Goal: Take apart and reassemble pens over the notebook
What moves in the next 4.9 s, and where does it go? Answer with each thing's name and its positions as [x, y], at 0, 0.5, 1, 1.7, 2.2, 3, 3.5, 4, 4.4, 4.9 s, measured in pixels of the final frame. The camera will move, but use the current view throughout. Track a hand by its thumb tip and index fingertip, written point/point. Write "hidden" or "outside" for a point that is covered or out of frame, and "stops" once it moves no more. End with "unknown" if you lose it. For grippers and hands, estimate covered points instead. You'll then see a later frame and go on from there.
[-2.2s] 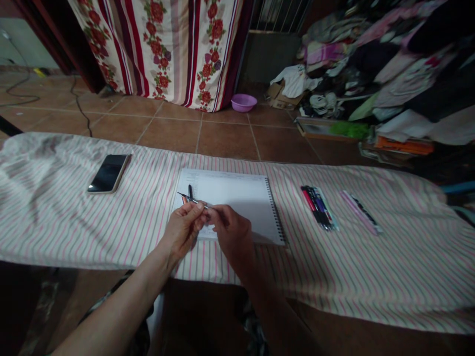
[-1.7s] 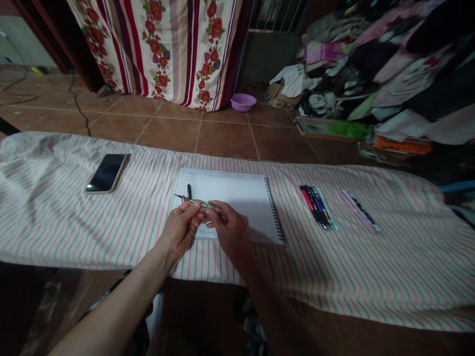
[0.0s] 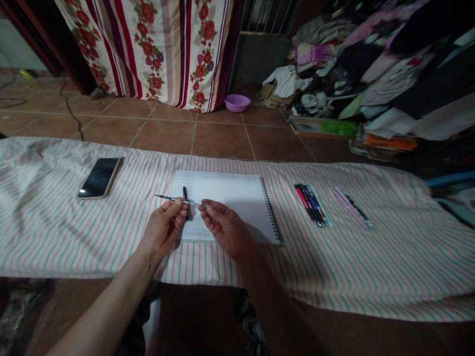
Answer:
left hand: [181, 203]/[183, 202] [183, 202]/[184, 201] [185, 204]/[186, 203] [190, 204]/[190, 205] [191, 204]/[192, 205] [191, 203]/[192, 206] [193, 203]/[194, 201] [186, 200]/[189, 196] stops

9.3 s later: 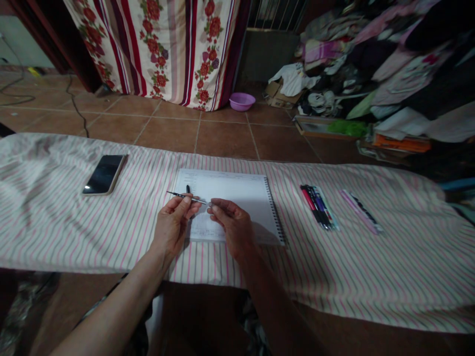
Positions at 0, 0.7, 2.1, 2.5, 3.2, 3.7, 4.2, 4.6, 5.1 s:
left hand: [191, 199]/[190, 198] [195, 200]/[195, 199] [197, 202]/[196, 200] stops
right hand: [212, 206]/[213, 201] [211, 206]/[211, 203] [210, 208]/[209, 207] [212, 207]/[209, 218] [211, 210]/[211, 207] [215, 204]/[210, 216] [211, 210]/[210, 211] [212, 207]/[208, 215] [213, 208]/[209, 218]

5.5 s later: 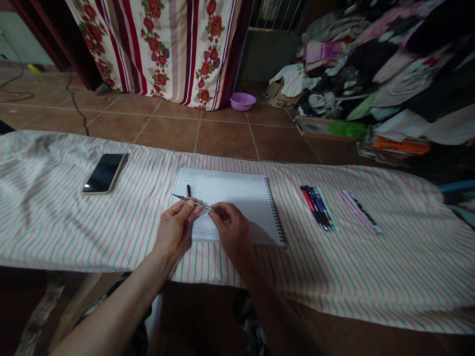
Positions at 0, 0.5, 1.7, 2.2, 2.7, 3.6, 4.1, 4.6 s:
right hand: [212, 212]/[212, 208] [214, 208]/[210, 222] [212, 212]/[211, 211] [210, 211]/[209, 213] [213, 209]/[209, 221] [213, 212]/[212, 209] [214, 211]/[214, 209] [218, 207]/[219, 207]

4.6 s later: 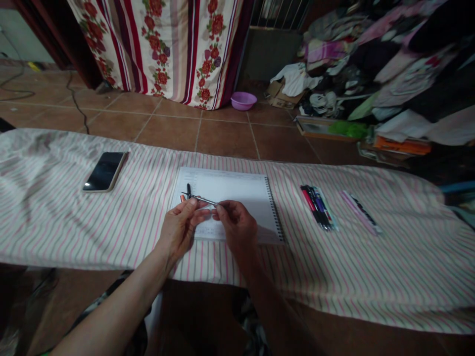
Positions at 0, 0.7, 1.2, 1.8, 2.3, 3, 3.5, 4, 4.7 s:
clear pen body with ink refill: [200, 199] [211, 193] [217, 201] [222, 196] [215, 196] [214, 197] [219, 200] stops
black pen barrel: [189, 190] [189, 198] [193, 195] [178, 182] [178, 184] [191, 188] [202, 193] [202, 193] [204, 195]
left hand: [197, 202]/[200, 201] [188, 199]/[183, 200] [193, 199]/[187, 199] [182, 182]/[180, 185] [176, 186]/[177, 183] [188, 189]/[190, 186] [202, 194]/[201, 193] [204, 195]/[203, 193] [209, 197]/[207, 195]
right hand: [218, 206]/[219, 206] [229, 202]/[230, 202] [232, 206]/[232, 204] [243, 201]/[244, 201] [243, 203]/[242, 201] [235, 202]/[236, 202] [230, 203]/[230, 201] [230, 203]/[231, 202] [228, 204]/[228, 207]

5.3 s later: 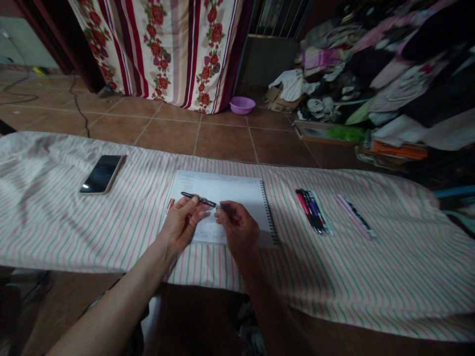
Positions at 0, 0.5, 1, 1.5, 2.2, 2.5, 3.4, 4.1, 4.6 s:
clear pen body with ink refill: [212, 205] [212, 205] [211, 206] [211, 205] [212, 206] [211, 206] [208, 213] [207, 213] [207, 209]
right hand: [220, 210]/[220, 205] [219, 211]/[218, 209] [218, 211]/[218, 210] [221, 211]/[221, 208] [219, 210]/[219, 210] [219, 211]/[218, 210] [211, 217]/[205, 204] [209, 217]/[207, 206] [212, 210]/[211, 208]

